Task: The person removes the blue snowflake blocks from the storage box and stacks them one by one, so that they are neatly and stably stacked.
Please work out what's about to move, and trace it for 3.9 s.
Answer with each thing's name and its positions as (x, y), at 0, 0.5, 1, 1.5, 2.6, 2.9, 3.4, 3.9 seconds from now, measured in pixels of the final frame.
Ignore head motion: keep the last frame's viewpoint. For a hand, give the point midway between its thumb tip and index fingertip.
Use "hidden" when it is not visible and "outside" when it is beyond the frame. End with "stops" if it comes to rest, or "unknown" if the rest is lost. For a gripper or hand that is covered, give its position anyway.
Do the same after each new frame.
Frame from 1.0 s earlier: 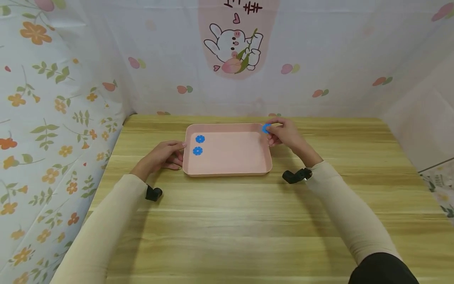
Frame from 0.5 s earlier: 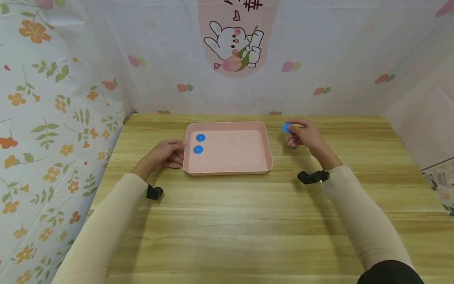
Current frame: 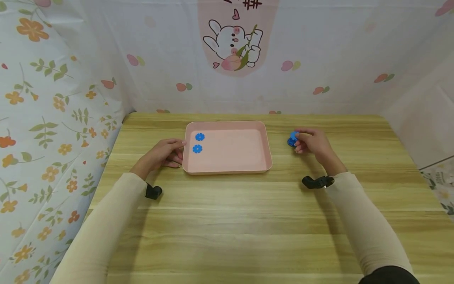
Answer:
right hand: (299, 132) (299, 135) (300, 134) (298, 120) (236, 119) (223, 123) (206, 136) (200, 144)

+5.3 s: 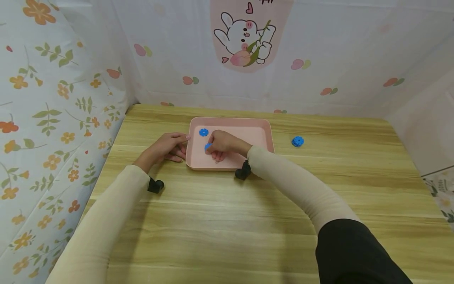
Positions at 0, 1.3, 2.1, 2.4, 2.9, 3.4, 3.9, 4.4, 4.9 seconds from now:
blue snowflake block: (208, 147) (237, 136) (270, 127) (279, 127) (293, 128) (301, 135) (299, 139) stops
right hand: (210, 150) (236, 136) (269, 126) (280, 123) (294, 126) (304, 131) (303, 135) (302, 136) (307, 133)

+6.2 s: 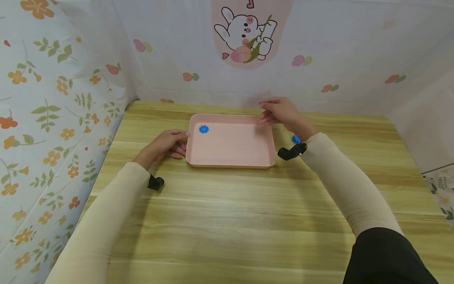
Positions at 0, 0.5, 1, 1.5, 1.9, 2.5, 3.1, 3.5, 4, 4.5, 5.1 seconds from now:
blue snowflake block: (204, 129) (204, 129) (204, 129) (204, 129) (204, 129) (206, 137) (209, 136) (221, 128) (244, 129) (260, 132) (290, 121)
right hand: (263, 104) (241, 108) (221, 118) (209, 126) (206, 130) (208, 136) (212, 141) (224, 133) (245, 128) (261, 129) (291, 119)

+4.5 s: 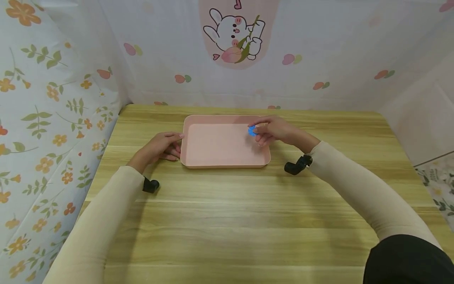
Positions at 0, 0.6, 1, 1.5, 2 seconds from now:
blue snowflake block: (253, 131) (283, 120) (293, 125) (293, 132) (292, 135)
right hand: (254, 128) (284, 117) (296, 121) (298, 128) (296, 130)

